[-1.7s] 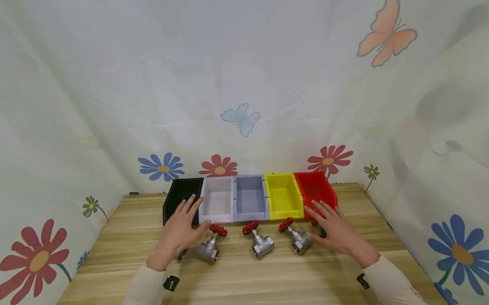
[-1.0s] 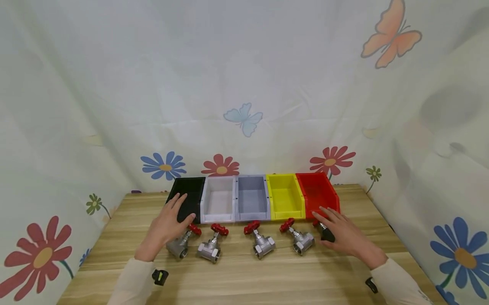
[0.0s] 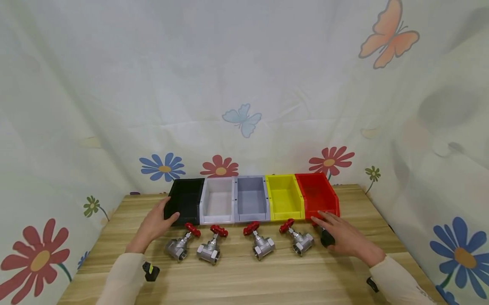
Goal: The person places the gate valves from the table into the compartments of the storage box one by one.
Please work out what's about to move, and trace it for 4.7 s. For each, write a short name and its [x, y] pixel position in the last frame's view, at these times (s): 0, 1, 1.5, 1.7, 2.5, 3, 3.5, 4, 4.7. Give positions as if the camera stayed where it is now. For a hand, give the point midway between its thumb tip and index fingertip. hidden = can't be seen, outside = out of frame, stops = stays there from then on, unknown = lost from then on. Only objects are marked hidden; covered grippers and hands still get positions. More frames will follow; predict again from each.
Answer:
black gate valve: [325, 236] [325, 236] [325, 236] [325, 236] [325, 238] [325, 238] [326, 235] [326, 227] [324, 213]
right hand: [312, 231] [314, 233] [315, 232] [315, 231] [314, 231] [315, 232] [314, 230] [314, 222] [313, 208]

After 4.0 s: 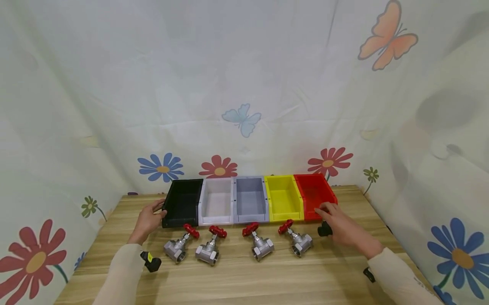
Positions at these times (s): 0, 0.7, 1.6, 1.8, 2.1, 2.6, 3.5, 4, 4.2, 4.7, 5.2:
black gate valve: [325, 228] [323, 214] [318, 199] [317, 196] [318, 195] [316, 197] [311, 202] stops
right hand: [313, 223] [312, 209] [307, 195] [308, 192] [308, 191] [306, 193] [302, 198] [302, 200] [301, 200] [304, 198] [306, 197]

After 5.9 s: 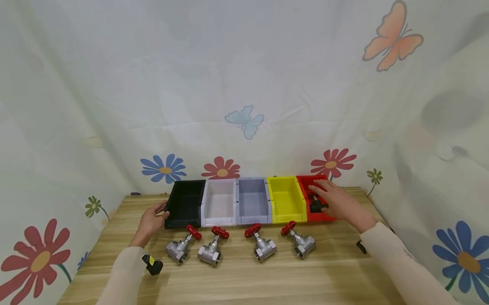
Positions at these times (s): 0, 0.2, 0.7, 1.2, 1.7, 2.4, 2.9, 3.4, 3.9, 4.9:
right hand: [308, 198] [307, 201] [301, 215] [295, 226] [292, 234] [289, 241] [289, 243] [289, 241] [288, 241] [287, 237]

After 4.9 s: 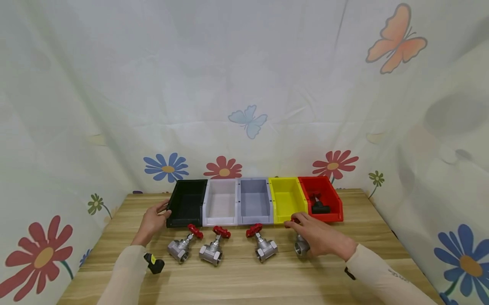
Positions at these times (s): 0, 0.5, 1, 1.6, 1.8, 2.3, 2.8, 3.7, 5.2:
silver gate valve with red handwheel: [300, 241] [302, 232] [300, 223] [295, 212] [294, 209] [290, 201] [287, 196] [283, 197] [280, 204]
right hand: [289, 238] [290, 229] [289, 221] [285, 210] [284, 206] [281, 199] [278, 192] [275, 194] [273, 200]

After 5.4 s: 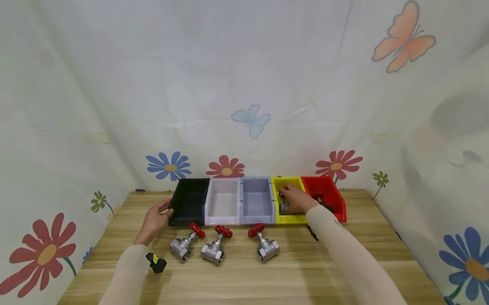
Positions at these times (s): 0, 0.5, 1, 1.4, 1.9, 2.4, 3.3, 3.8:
right hand: [275, 200] [276, 198] [277, 194] [277, 194] [275, 198] [270, 204] [261, 226] [256, 235]

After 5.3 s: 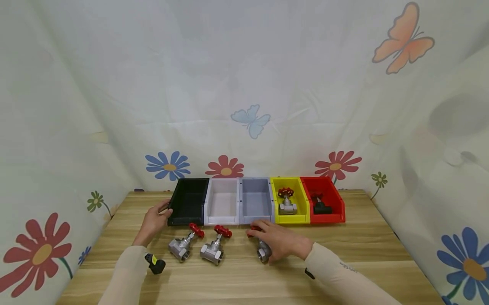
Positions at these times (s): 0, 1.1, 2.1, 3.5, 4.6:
silver gate valve with red handwheel: [263, 247] [263, 247] [264, 242] [260, 217] [257, 198]
right hand: [252, 246] [252, 245] [253, 239] [251, 214] [248, 196]

